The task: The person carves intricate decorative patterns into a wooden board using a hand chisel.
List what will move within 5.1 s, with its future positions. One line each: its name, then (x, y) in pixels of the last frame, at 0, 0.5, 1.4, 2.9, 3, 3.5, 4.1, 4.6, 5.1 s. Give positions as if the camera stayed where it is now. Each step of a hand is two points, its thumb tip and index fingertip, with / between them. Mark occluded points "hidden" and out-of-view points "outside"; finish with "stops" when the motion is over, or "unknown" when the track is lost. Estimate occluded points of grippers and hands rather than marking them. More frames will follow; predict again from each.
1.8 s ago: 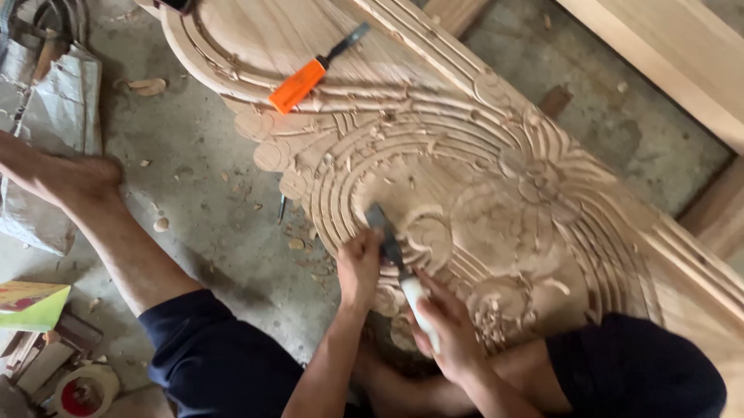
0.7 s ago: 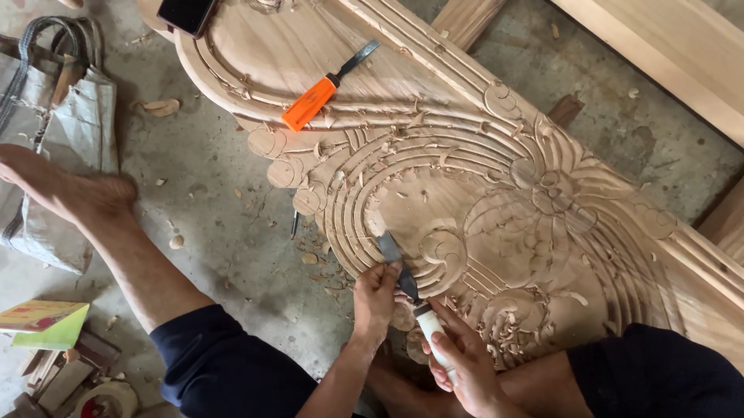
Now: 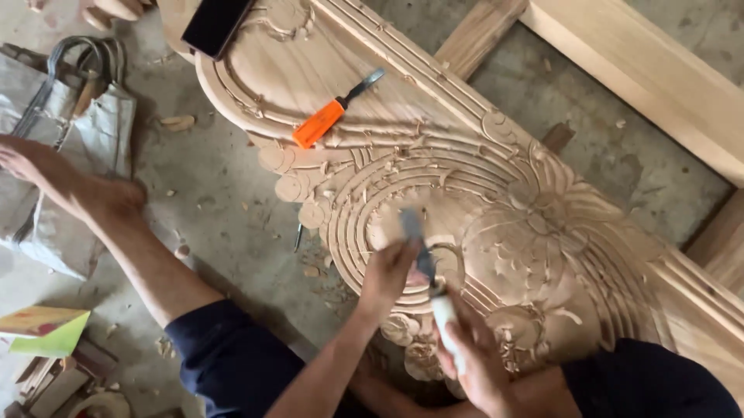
white-handled chisel: (434, 288) (409, 307) (391, 300) (414, 320) (412, 320) (402, 316) (376, 318) (377, 292) (444, 290)
left hand: (415, 246)/(419, 264) (391, 273)/(399, 286) (371, 258)/(383, 273) (389, 286)/(407, 301) (392, 284)/(405, 302) (383, 277)/(398, 288) (360, 275)/(375, 288) (360, 268)/(368, 281) (303, 224)/(306, 220)
right hand: (449, 326)/(443, 288) (425, 345)/(423, 309) (417, 344)/(425, 304) (428, 356)/(427, 314) (427, 358)/(427, 317) (415, 350)/(412, 309) (396, 376)/(391, 349) (381, 347)/(390, 308) (459, 339)/(459, 298)

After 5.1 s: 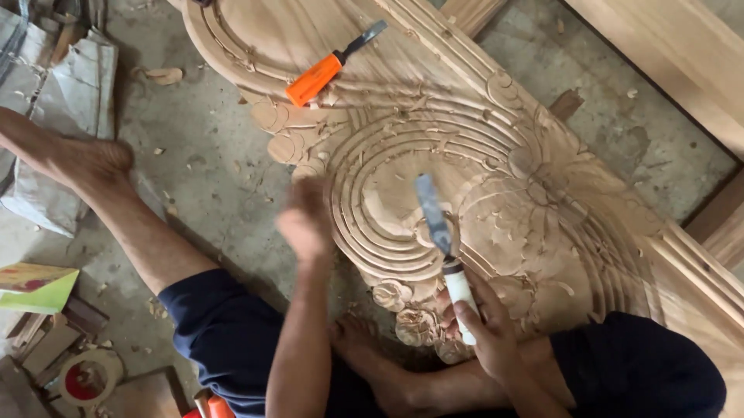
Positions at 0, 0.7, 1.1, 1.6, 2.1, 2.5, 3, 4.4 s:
white-handled chisel: (449, 258) (426, 283) (405, 281) (418, 292) (423, 286) (423, 282) stops
left hand: (312, 184)/(315, 181) (411, 264)/(421, 271) (390, 250)/(402, 257) (394, 256)/(400, 264) (405, 258)/(413, 263) (403, 245)/(409, 258) (405, 243)/(404, 254) (407, 245)/(418, 257)
right hand: (460, 305)/(462, 267) (444, 318)/(438, 279) (415, 317)/(416, 279) (435, 330)/(434, 293) (441, 323)/(438, 286) (441, 321)/(439, 287) (435, 319)/(432, 285) (433, 315)/(433, 278)

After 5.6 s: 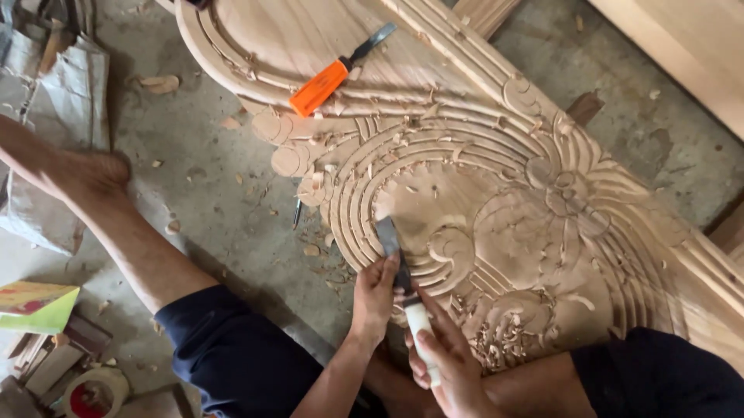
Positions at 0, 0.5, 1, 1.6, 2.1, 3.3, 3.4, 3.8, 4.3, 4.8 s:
white-handled chisel: (408, 295) (414, 267) (449, 270) (398, 289) (399, 255) (412, 291) (414, 296) (409, 280) (388, 310) (428, 284)
left hand: (392, 260)/(407, 276) (399, 229)/(412, 246) (347, 186)/(330, 172) (387, 252)/(402, 261) (381, 222)/(397, 235) (396, 269)/(408, 278) (397, 271)/(408, 283) (395, 249)/(409, 258) (366, 287)/(379, 298) (421, 270)/(420, 280)
right hand: (420, 336)/(420, 292) (428, 306)/(427, 266) (458, 317)/(462, 271) (405, 331)/(413, 286) (411, 294)/(411, 253) (426, 333)/(425, 288) (426, 335)/(424, 292) (420, 315)/(420, 272) (411, 353)/(407, 306) (461, 298)/(444, 282)

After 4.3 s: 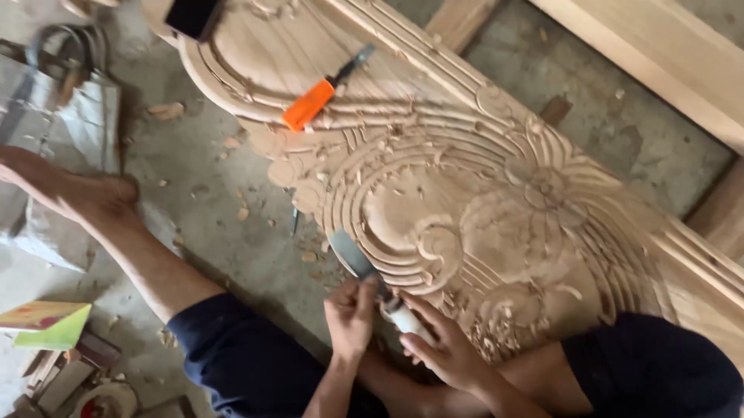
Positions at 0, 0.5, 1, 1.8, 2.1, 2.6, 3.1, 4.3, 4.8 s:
white-handled chisel: (385, 297) (424, 273) (420, 275) (385, 277) (371, 265) (472, 261) (432, 290) (429, 269) (441, 291)
left hand: (364, 275)/(376, 286) (417, 260)/(417, 270) (412, 254)/(412, 270) (379, 249)/(377, 267) (370, 241)/(364, 259) (360, 202)/(340, 178) (411, 257)/(418, 260) (400, 228)/(413, 239) (416, 249)/(419, 262)
right hand: (405, 338)/(403, 293) (456, 288)/(440, 273) (445, 291)/(430, 273) (402, 297)/(388, 279) (383, 289)/(375, 265) (464, 310)/(471, 271) (457, 322)/(446, 288) (447, 307)/(443, 267) (465, 322)/(454, 288)

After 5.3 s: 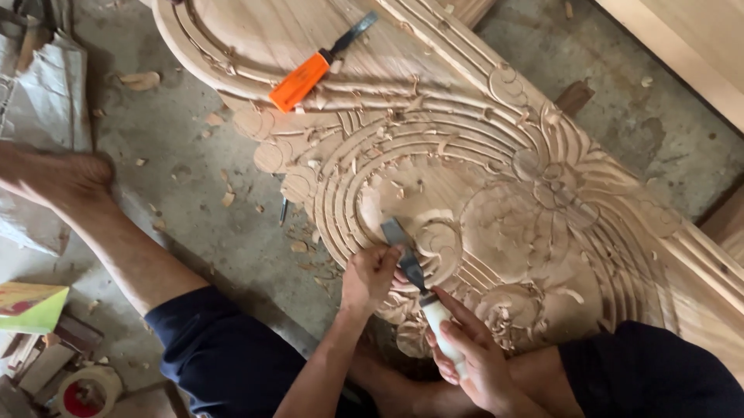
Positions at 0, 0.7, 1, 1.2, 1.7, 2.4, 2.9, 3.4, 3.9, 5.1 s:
white-handled chisel: (424, 293) (423, 285) (423, 278) (421, 271) (433, 256) (413, 276) (408, 270) (393, 268) (388, 270) (408, 283)
left hand: (401, 251)/(403, 266) (398, 238)/(401, 256) (400, 234)/(401, 254) (400, 228)/(402, 249) (411, 215)/(421, 217) (395, 255)/(396, 267) (392, 243)/(392, 254) (385, 248)/(383, 259) (379, 246)/(382, 256) (393, 260)/(395, 275)
right hand: (445, 327)/(436, 289) (445, 317)/(434, 282) (444, 311)/(434, 274) (441, 305)/(436, 269) (439, 299)/(445, 256) (427, 312)/(427, 279) (420, 304)/(423, 273) (401, 306)/(406, 271) (435, 316)/(420, 281) (428, 314)/(427, 280)

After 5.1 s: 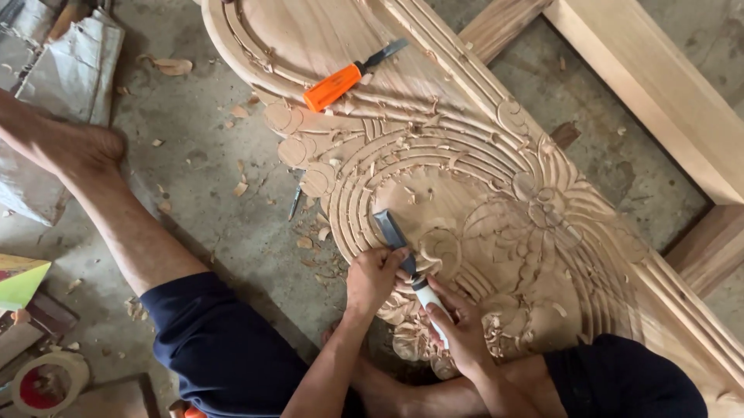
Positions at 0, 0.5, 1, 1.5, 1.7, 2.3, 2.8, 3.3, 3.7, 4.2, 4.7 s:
white-handled chisel: (415, 278) (418, 270) (412, 281) (419, 268) (423, 268) (469, 255) (441, 273) (425, 287) (426, 288) (432, 246) (408, 297)
left hand: (406, 253)/(405, 268) (399, 245)/(404, 247) (394, 249)/(400, 260) (399, 243)/(403, 254) (391, 230)/(400, 244) (377, 227)/(370, 233) (286, 200)/(303, 206) (463, 283)/(445, 285) (467, 284)/(449, 279) (469, 226)/(452, 237) (393, 270)/(396, 259)
right hand: (430, 309)/(431, 279) (433, 296)/(431, 270) (458, 310)/(454, 289) (477, 292)/(463, 276) (482, 284)/(473, 259) (471, 297)/(480, 258) (449, 312)/(457, 276) (436, 322)/(441, 293) (439, 323)/(435, 309) (459, 276)/(449, 257) (440, 318)/(413, 312)

